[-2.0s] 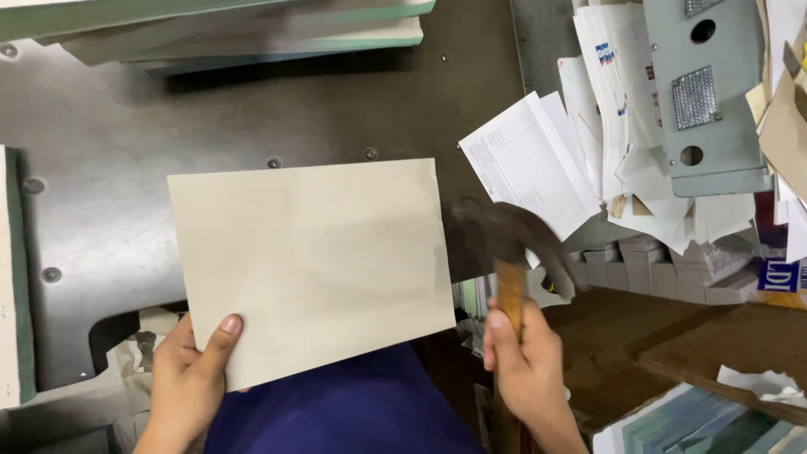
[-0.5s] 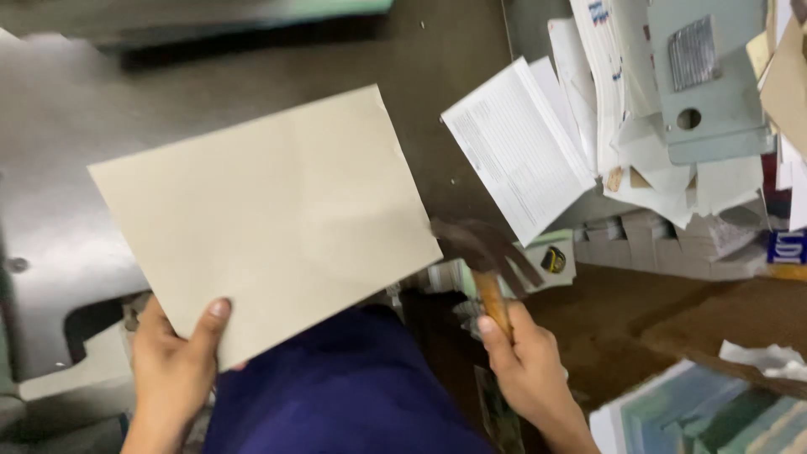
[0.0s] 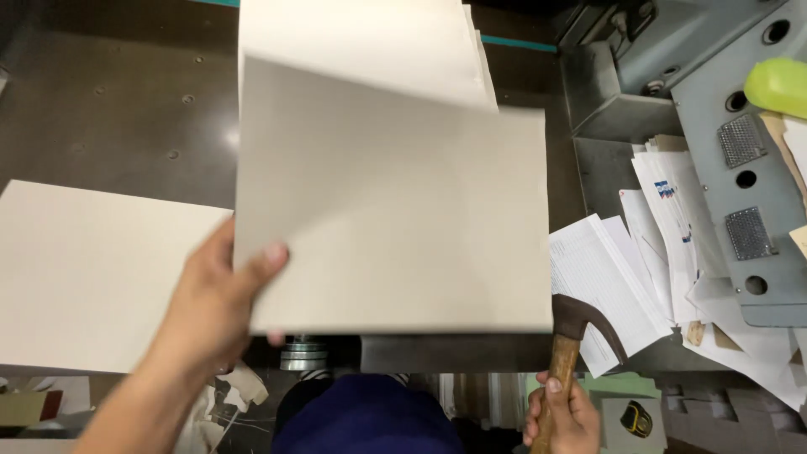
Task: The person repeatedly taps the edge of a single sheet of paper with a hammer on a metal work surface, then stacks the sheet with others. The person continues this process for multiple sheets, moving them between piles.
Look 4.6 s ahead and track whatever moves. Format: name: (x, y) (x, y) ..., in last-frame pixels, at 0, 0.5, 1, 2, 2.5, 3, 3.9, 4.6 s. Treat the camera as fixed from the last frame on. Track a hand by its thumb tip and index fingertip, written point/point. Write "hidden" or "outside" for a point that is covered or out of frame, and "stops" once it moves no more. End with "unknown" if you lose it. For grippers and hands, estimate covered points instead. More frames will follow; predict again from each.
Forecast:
claw hammer with wooden handle: (562, 368) (552, 319) (537, 351) (535, 301) (561, 330) (543, 331) (576, 411) (552, 368)
beige paper pad: (391, 214) (357, 132) stops
beige paper pad: (101, 277) (101, 277) (186, 264) (389, 305) (394, 305) (388, 299) (366, 283) (358, 278)
left hand: (288, 239)/(287, 226) (209, 218)/(146, 201) (257, 299)/(232, 291) (316, 332)/(299, 339) (324, 338)/(333, 346) (320, 339)/(330, 350) (318, 342)/(323, 336) (321, 347)/(317, 337)
right hand: (551, 378)/(538, 379) (542, 330)/(534, 330) (532, 348)/(521, 350) (526, 295)/(535, 306) (538, 331)/(539, 340) (533, 348)/(538, 360) (554, 411)/(553, 407) (539, 381)/(540, 386)

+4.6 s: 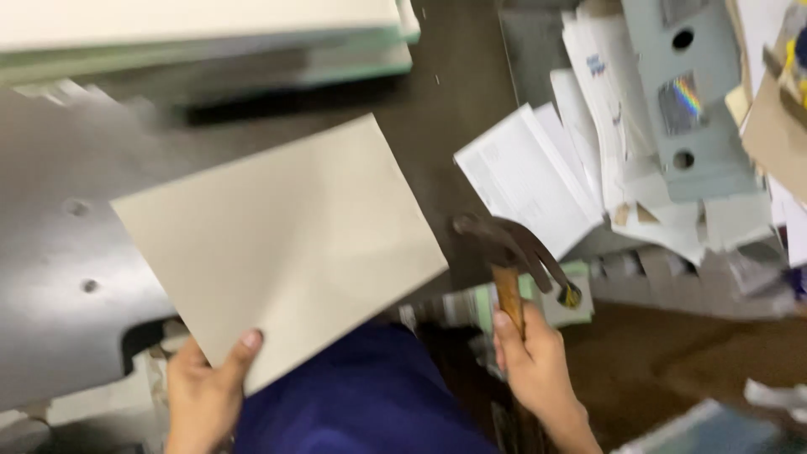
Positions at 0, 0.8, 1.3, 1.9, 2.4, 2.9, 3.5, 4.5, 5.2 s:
claw hammer with wooden handle: (509, 305) (467, 265) (471, 265) (475, 223) (389, 109) (509, 159) stops
beige paper pad: (284, 246) outside outside outside stops
left hand: (254, 335)/(248, 323) outside outside outside (402, 345)/(392, 292) (716, 436)/(670, 369) outside/(712, 391) outside/(804, 436) outside/(716, 394)
right hand: (498, 321)/(498, 323) (465, 267)/(458, 280) (464, 258)/(462, 279) (459, 205)/(479, 199) (395, 145)/(403, 100) outside outside outside unknown

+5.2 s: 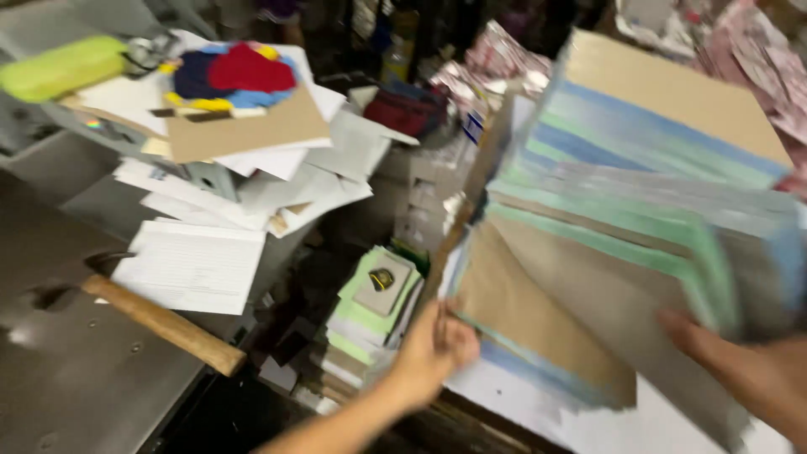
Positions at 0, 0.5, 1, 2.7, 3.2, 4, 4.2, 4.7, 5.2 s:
claw hammer with wooden handle: (149, 315) (149, 315) (149, 315) (149, 315) (200, 280) (155, 312) (145, 330) (139, 336) (166, 356)
stack of paper pads with blue and green edges: (643, 284) (283, 405) outside outside stops
beige paper pad: hidden hidden hidden outside outside outside (108, 453) outside outside

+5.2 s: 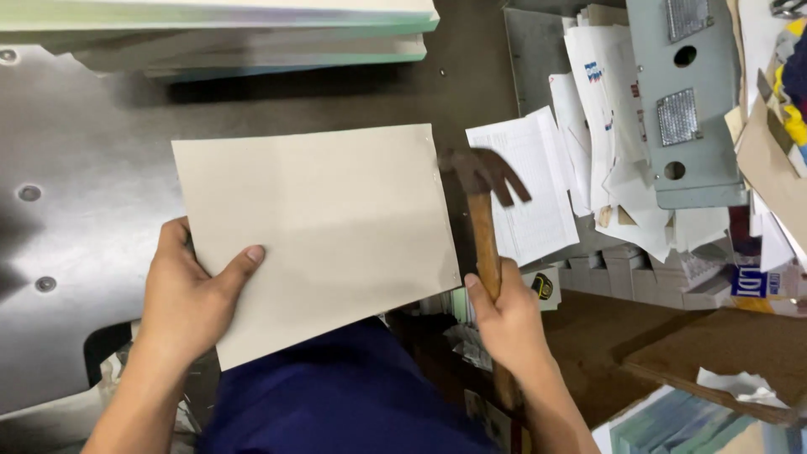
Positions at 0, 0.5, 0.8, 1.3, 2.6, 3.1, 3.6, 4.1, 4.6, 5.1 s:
claw hammer with wooden handle: (485, 250) (517, 279) (511, 303) (494, 310) (524, 381) (523, 307) (505, 265) (468, 185) (458, 183) (449, 206)
beige paper pad: (322, 237) (320, 236) (318, 239) (319, 236) (312, 230) (319, 233) outside outside stops
left hand: (257, 250)/(213, 229) (257, 249)/(211, 229) (257, 248)/(211, 227) (262, 250)/(217, 230) (254, 251)/(211, 234) (192, 280)/(169, 231) outside outside outside outside
right hand: (474, 282)/(484, 274) (489, 311)/(500, 300) (486, 331)/(497, 325) (482, 334)/(492, 327) (497, 393)/(510, 380) (489, 331)/(492, 319) (473, 290)/(475, 275) (452, 222)/(462, 214) (441, 217)/(448, 209) (436, 230)/(437, 218)

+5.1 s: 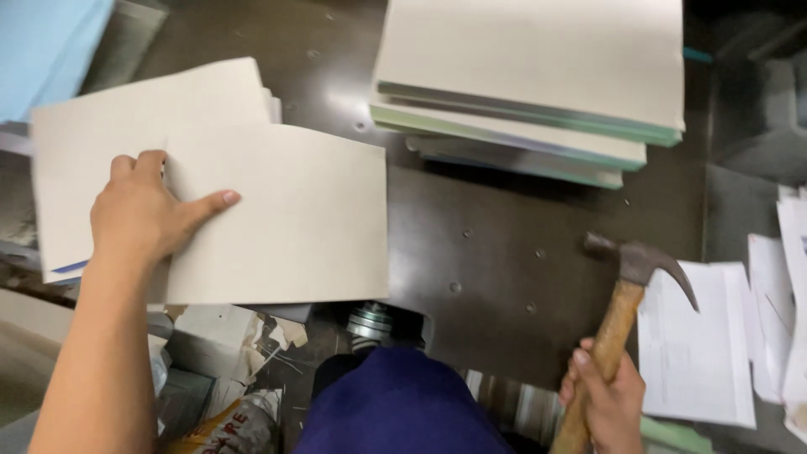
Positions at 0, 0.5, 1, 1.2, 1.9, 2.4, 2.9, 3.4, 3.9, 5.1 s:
claw hammer with wooden handle: (612, 338) (597, 363) (606, 357) (615, 363) (635, 388) (607, 375) (598, 430) (602, 439) outside outside
beige paper pad: (265, 214) (420, 288) (408, 291) (417, 288) (455, 321) (454, 318) (454, 316) (455, 320) (454, 312) (452, 309)
left hand: (236, 203)/(156, 165) (360, 284)/(320, 244) (337, 308)/(322, 302) (344, 289)/(341, 286) (401, 312)/(387, 299) (400, 310)/(389, 301) (400, 312)/(388, 301) (400, 313)/(390, 303) (399, 311)/(387, 302) (398, 306)/(388, 297)
right hand: (581, 357)/(585, 348) (582, 380)/(574, 370) (585, 376)/(581, 368) (594, 379)/(591, 372) (604, 397)/(611, 402) (591, 386)/(595, 393) outside (578, 445)/(584, 446) outside outside

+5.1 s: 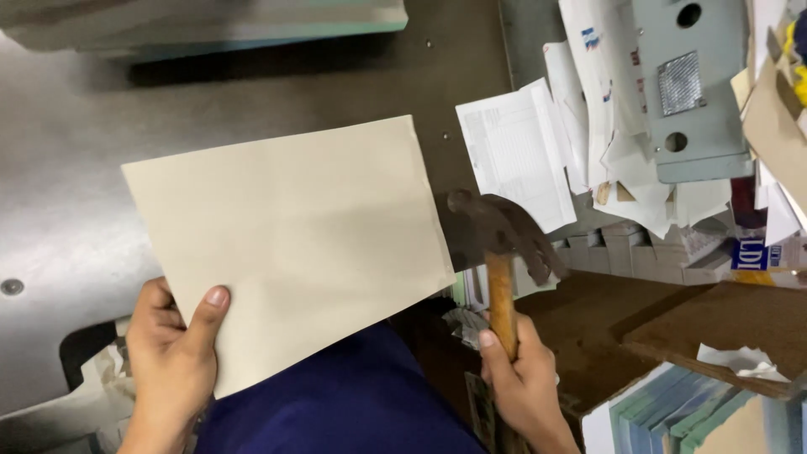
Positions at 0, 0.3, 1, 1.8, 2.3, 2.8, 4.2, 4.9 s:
claw hammer with wooden handle: (502, 303) (519, 319) (512, 324) (483, 243) (479, 239) (487, 203) (472, 254) (438, 251)
beige paper pad: (296, 246) (271, 212) (275, 214) (275, 291) outside outside hidden hidden
beige paper pad: hidden hidden hidden hidden hidden hidden (277, 254) (263, 273)
left hand: (221, 287)/(206, 279) (208, 265)/(186, 262) (208, 265)/(195, 256) (211, 383)/(246, 294) unknown
right hand: (485, 334)/(490, 322) (500, 345)/(504, 331) (493, 350)/(497, 339) (464, 268)/(457, 265) (464, 260)/(455, 261) (470, 236)/(467, 234) (457, 275)/(458, 258) (430, 276)/(441, 259)

